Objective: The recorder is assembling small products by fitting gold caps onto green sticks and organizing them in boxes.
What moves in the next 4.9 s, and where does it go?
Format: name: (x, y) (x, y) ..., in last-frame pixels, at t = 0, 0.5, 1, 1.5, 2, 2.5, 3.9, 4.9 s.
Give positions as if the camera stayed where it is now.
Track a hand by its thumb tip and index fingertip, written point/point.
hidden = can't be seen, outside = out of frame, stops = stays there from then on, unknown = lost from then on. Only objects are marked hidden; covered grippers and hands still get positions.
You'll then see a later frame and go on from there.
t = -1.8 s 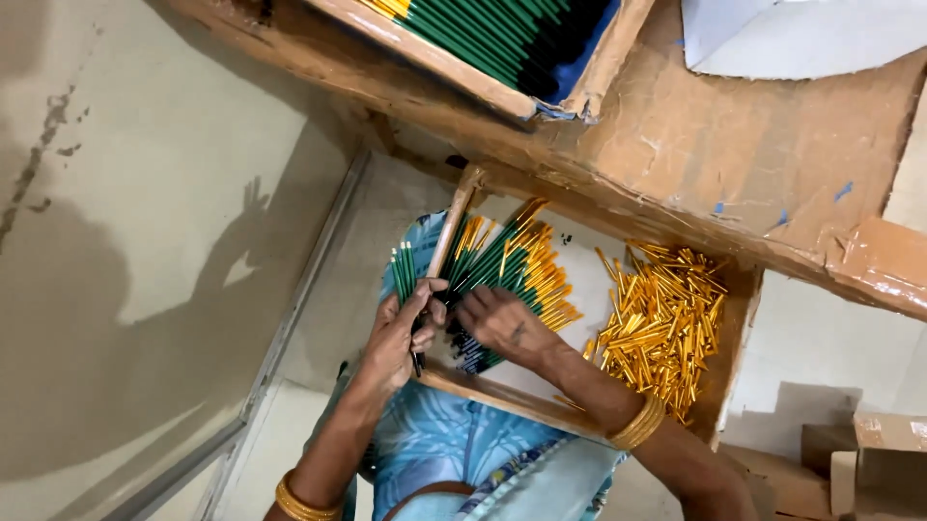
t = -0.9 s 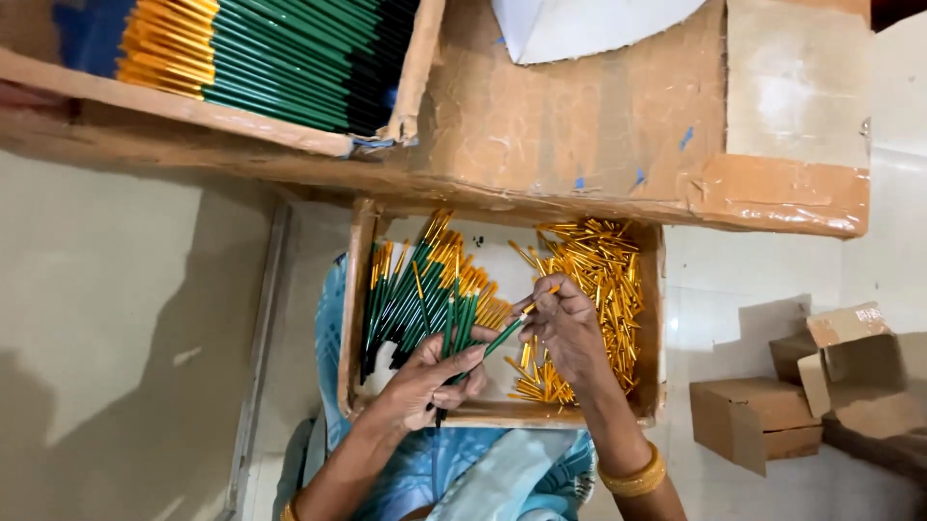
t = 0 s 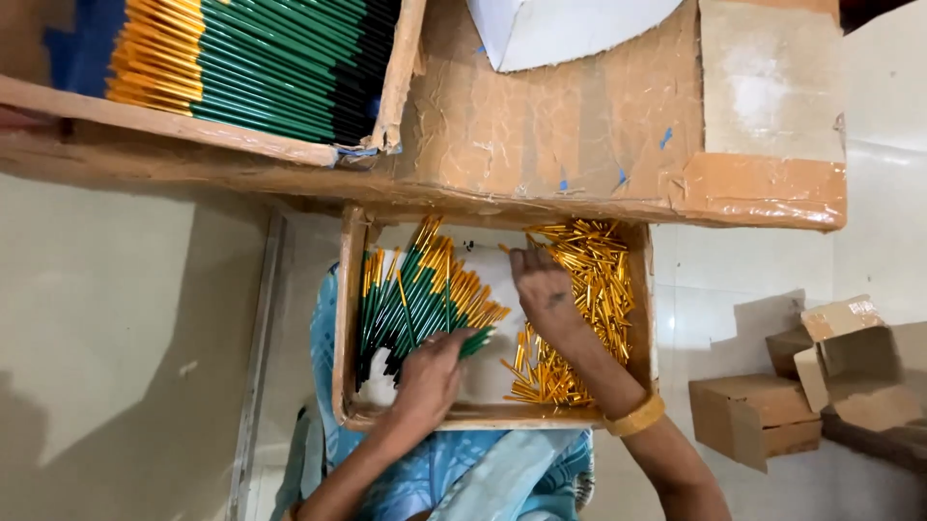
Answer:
small bunch of green sticks: (466, 344) (450, 333) (457, 334) (418, 357) (444, 335) (479, 333) hidden hidden
gold cap: hidden (529, 290) (530, 316) (513, 326) (513, 326) hidden hidden hidden
left hand: (448, 358)/(465, 329) (456, 348)/(468, 335) (479, 357)/(488, 347) (436, 354)/(441, 344) (453, 355)/(459, 331) (480, 348)/(493, 340) (487, 351)/(511, 365) (423, 302)/(426, 285)
right hand: (516, 278)/(519, 262) (529, 290)/(526, 290) (532, 310)/(533, 313) (523, 273)/(533, 265) (556, 271)/(553, 257) (545, 299)/(539, 301) (546, 298)/(539, 302) (499, 273)/(492, 253)

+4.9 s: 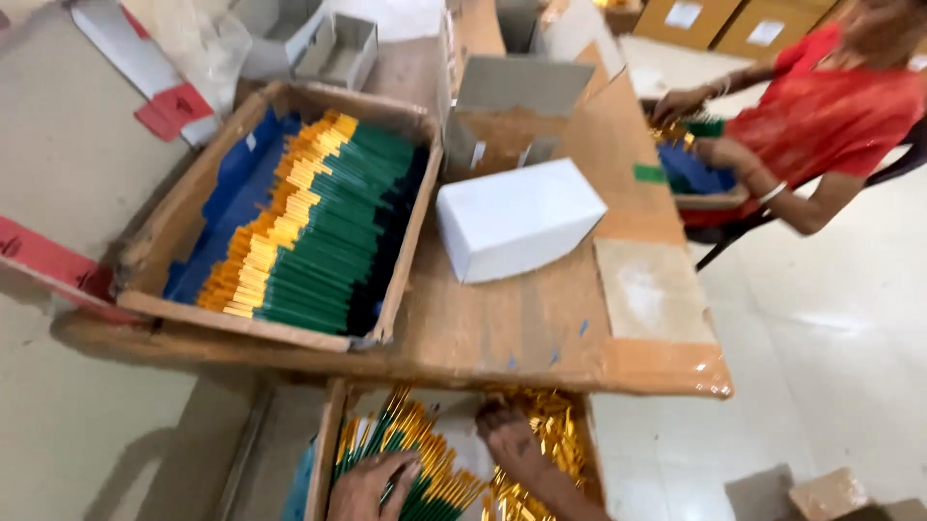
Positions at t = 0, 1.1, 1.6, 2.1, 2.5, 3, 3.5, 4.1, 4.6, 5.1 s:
open cardboard carton: (510, 123) (545, 96) (536, 96) (549, 108) (540, 101) (531, 93) (535, 95) (541, 100) (568, 90) (568, 90)
large bundle of green sticks: hidden hidden hidden hidden hidden (516, 133) (520, 105) (610, 59) (637, 316) (585, 300)
left hand: (413, 467)/(417, 453) (575, 138)/(550, 144) (549, 165)/(499, 124) (551, 208)/(506, 150) (543, 224)/(494, 157) (529, 228)/(488, 156) (530, 230)/(491, 156) (536, 218)/(495, 155) (582, 171)/(558, 119) (624, 320)/(614, 302)

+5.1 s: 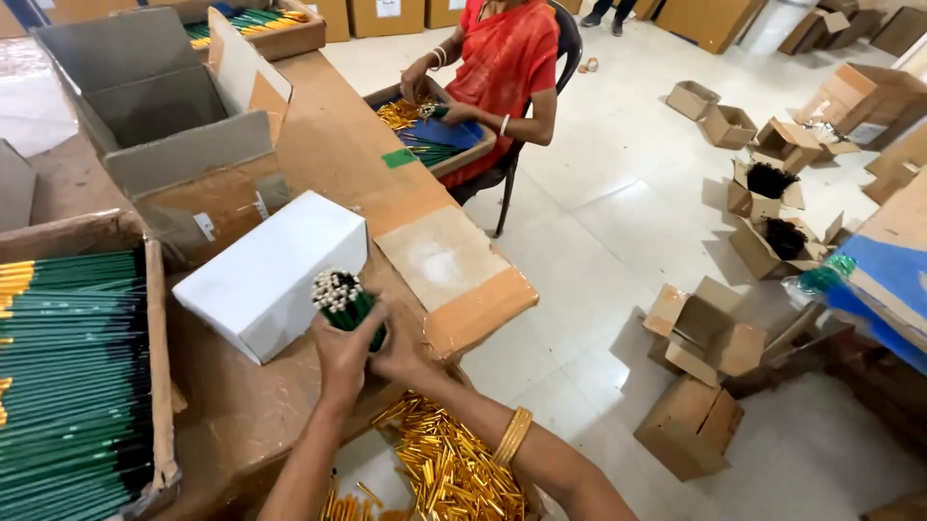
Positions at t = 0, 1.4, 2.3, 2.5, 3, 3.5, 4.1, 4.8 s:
large bundle of green sticks: (349, 308) outside outside outside outside outside outside outside
left hand: (383, 309)/(369, 296) outside outside outside outside outside outside outside
right hand: (355, 349)/(365, 308) outside outside outside outside outside outside outside

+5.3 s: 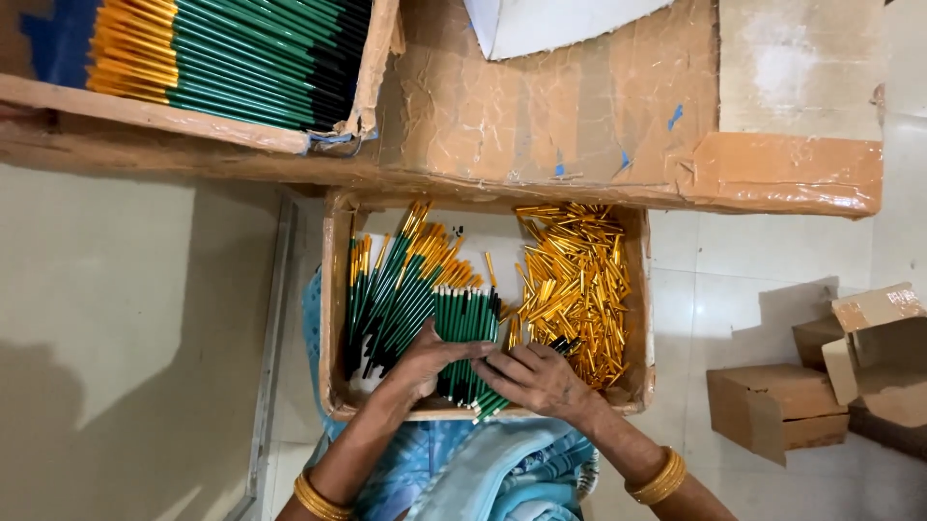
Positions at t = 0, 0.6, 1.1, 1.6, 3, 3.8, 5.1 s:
large bundle of green sticks: (469, 342) (468, 341) (478, 342) (468, 343) (481, 347) (478, 355) (492, 345)
right hand: (501, 377)/(479, 361) (515, 340)/(524, 336) (518, 320)/(512, 329) (499, 368)/(497, 345) (519, 343)/(514, 335) (504, 384)/(480, 367) (510, 331)/(515, 326)

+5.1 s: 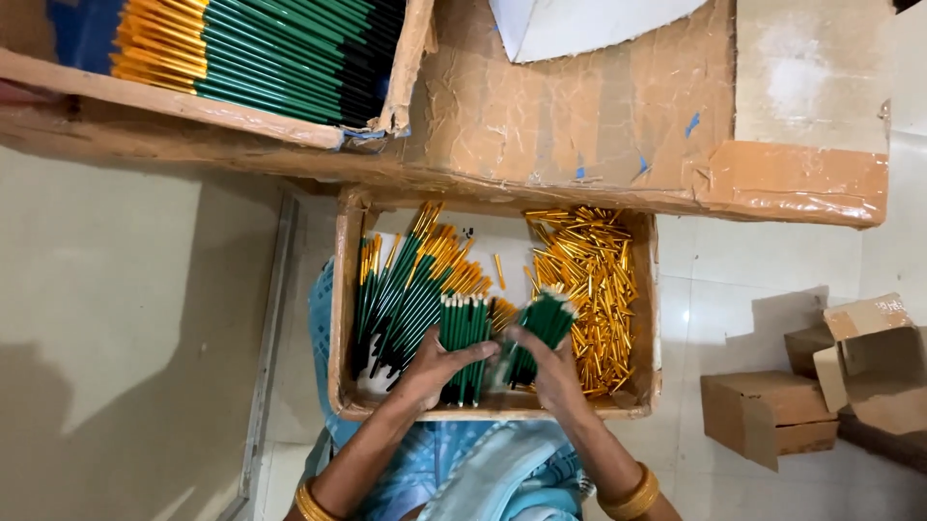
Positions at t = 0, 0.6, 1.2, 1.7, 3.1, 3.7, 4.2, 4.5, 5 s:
large bundle of green sticks: (495, 344) (485, 366) (499, 335) (498, 340) (487, 356) (476, 366) (482, 370) (492, 356) (491, 339)
left hand: (489, 347)/(491, 337) (481, 339)/(485, 328) (490, 351)/(491, 333) (488, 360)/(493, 331) (476, 365)/(491, 329) (468, 368)/(487, 329) (469, 364)/(489, 334) (473, 350)/(498, 316) (477, 363)/(481, 331)
right hand: (514, 330)/(518, 326) (498, 381)/(490, 360) (505, 326)/(509, 318) (499, 344)/(496, 338) (497, 367)/(506, 342) (491, 387)/(487, 351) (502, 379)/(486, 358) (511, 364)/(515, 337) (481, 347)/(486, 326)

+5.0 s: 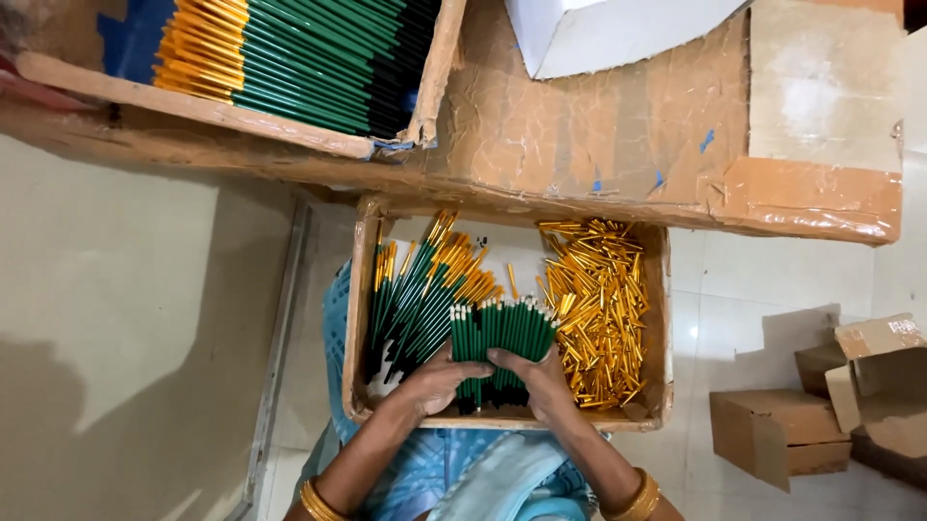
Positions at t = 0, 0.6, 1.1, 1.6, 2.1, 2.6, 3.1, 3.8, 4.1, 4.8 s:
large bundle of green sticks: (500, 347) (488, 358) (490, 360) (511, 341) (600, 315) (673, 160) (675, 117) (626, 146) (766, 225) (734, 113)
white box: (616, 33) (616, 33) (616, 33) (616, 33) (616, 33) (616, 33) (616, 33) (616, 33) (616, 33) outside
left hand: (486, 371)/(490, 339) (475, 369)/(501, 335) (481, 350)/(498, 325) (484, 290)/(510, 308) (499, 274)/(551, 293) (737, 190)/(736, 59) (745, 171)/outside (666, 124)/(660, 93) (761, 209)/(745, 133) (617, 71)/outside
right hand: (491, 354)/(496, 334) (492, 376)/(503, 335) (489, 386)/(500, 348) (498, 369)/(506, 329) (550, 331)/(559, 296) (628, 191)/(641, 134) (624, 195)/(610, 100) (613, 194)/(663, 124) (697, 355)/(705, 336) (702, 89)/(726, 88)

